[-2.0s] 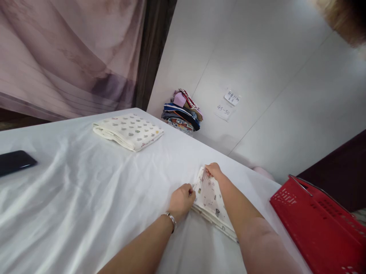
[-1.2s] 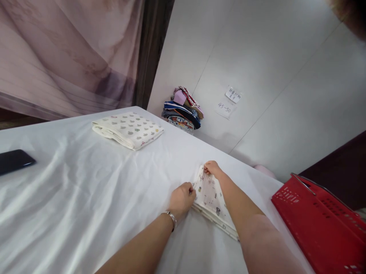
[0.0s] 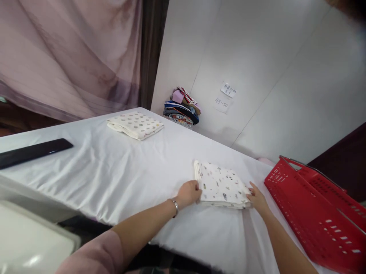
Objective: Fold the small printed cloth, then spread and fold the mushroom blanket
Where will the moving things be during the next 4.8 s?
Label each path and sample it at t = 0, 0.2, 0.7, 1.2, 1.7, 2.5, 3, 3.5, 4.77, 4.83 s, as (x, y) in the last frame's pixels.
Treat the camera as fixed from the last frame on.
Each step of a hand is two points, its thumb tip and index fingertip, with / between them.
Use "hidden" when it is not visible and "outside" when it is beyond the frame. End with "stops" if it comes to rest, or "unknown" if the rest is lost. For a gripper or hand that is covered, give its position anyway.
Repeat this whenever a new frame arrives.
left hand: (197, 189)/(197, 190) (202, 196)/(201, 198) (200, 190)/(201, 191) (199, 188)/(201, 189) (197, 177)/(199, 179) (199, 173)/(198, 175) (199, 168)/(198, 171) (197, 168)/(196, 171) (200, 196)/(199, 197) (199, 196)/(199, 197)
right hand: (246, 195)/(248, 184) (240, 190)/(237, 183) (204, 179)/(203, 183) (204, 180)/(203, 184) (204, 181)/(202, 184) (202, 183)/(199, 184) (201, 184)/(197, 185) (202, 186)/(197, 185) (205, 192)/(204, 196) (205, 192)/(204, 196)

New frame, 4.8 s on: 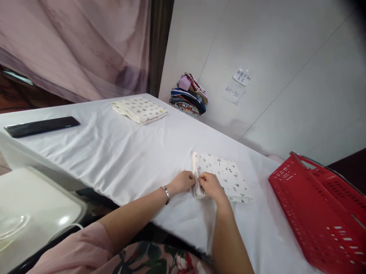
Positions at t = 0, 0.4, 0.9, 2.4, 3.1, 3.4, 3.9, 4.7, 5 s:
small white printed cloth: (222, 176) (222, 177) (222, 177) (221, 177) (222, 176) (218, 174) (214, 170) stops
left hand: (194, 183)/(194, 183) (195, 171)/(193, 174) unknown
right hand: (200, 179)/(198, 183) (198, 179)/(199, 183) (197, 180)/(198, 183) (197, 181)/(198, 185) (199, 179)/(198, 181) (219, 174)/(216, 173) (219, 184)/(216, 182) (222, 191)/(217, 187) (219, 194)/(217, 186)

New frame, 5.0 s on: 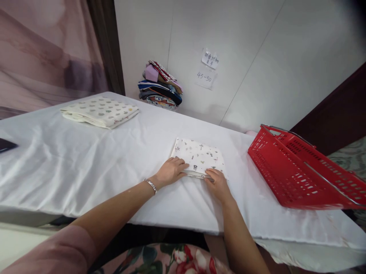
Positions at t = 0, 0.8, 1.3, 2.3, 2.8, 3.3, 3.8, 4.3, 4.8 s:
left hand: (186, 173)/(188, 167) (187, 168)/(188, 168) (185, 173)/(187, 170) (188, 170)/(187, 169) (187, 167)/(188, 167) (185, 169)/(187, 169) (179, 169)/(187, 166) (173, 170)/(183, 166) (172, 170)/(180, 165)

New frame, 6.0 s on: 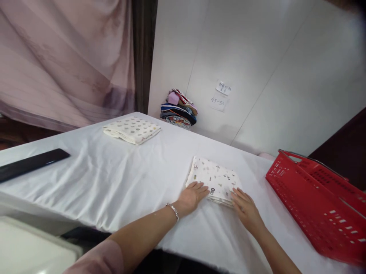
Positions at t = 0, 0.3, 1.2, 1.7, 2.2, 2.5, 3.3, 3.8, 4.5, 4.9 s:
left hand: (198, 197)/(211, 193) (198, 197)/(209, 192) (192, 177)/(193, 175) (192, 179)/(193, 176) (192, 179)/(193, 175) (192, 178)/(193, 175) (196, 180)/(196, 177) (196, 181)/(193, 184) (196, 182)/(194, 186) (196, 179)/(194, 185)
right hand: (233, 203)/(228, 195) (213, 198)/(210, 187) (211, 179)/(208, 177) (196, 161)/(195, 159) (214, 165)/(215, 160) (234, 178)/(239, 175) (234, 175)/(240, 171) (202, 175)/(201, 168) (198, 164)/(198, 159) (204, 178)/(201, 174)

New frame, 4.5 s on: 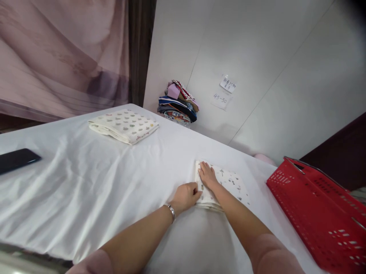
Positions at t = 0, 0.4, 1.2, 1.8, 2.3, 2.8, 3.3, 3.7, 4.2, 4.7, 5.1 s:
left hand: (199, 192)/(196, 196) (199, 188)/(197, 195) (197, 186)/(193, 192) (195, 188)/(194, 192) (195, 188)/(194, 192) (194, 187)/(194, 191) (192, 182)/(193, 184) (194, 165)/(194, 162) (196, 163)/(200, 158) stops
right hand: (200, 169)/(199, 163) (209, 188)/(204, 182) (201, 202)/(197, 194) (203, 200)/(199, 199) (203, 197)/(200, 196) (201, 207)/(197, 198) (204, 205)/(199, 194) (204, 207)/(198, 196) stops

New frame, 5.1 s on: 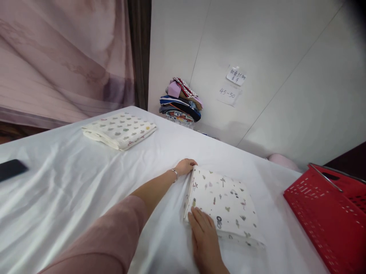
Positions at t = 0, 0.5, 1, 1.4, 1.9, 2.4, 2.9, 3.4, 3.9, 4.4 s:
small white printed cloth: (222, 204) (224, 206) (216, 200) (217, 198) (220, 199) (220, 200) (220, 199) (220, 202) stops
left hand: (194, 168)/(197, 167) (203, 189)/(205, 179) (200, 188)/(202, 180) (200, 188)/(203, 179) (210, 213)/(212, 200) (210, 212)/(213, 199) (210, 212)/(212, 199) (214, 223)/(214, 212) (210, 221)/(214, 222) (209, 226)/(215, 225)
right hand: (198, 230)/(188, 212) (196, 230)/(186, 212) (222, 208)/(220, 192) (235, 200)/(239, 191) (248, 198)/(246, 193) (258, 222)/(262, 236) (253, 223)/(258, 233) (248, 231)/(243, 224) (246, 232)/(238, 224) (247, 241)/(237, 227)

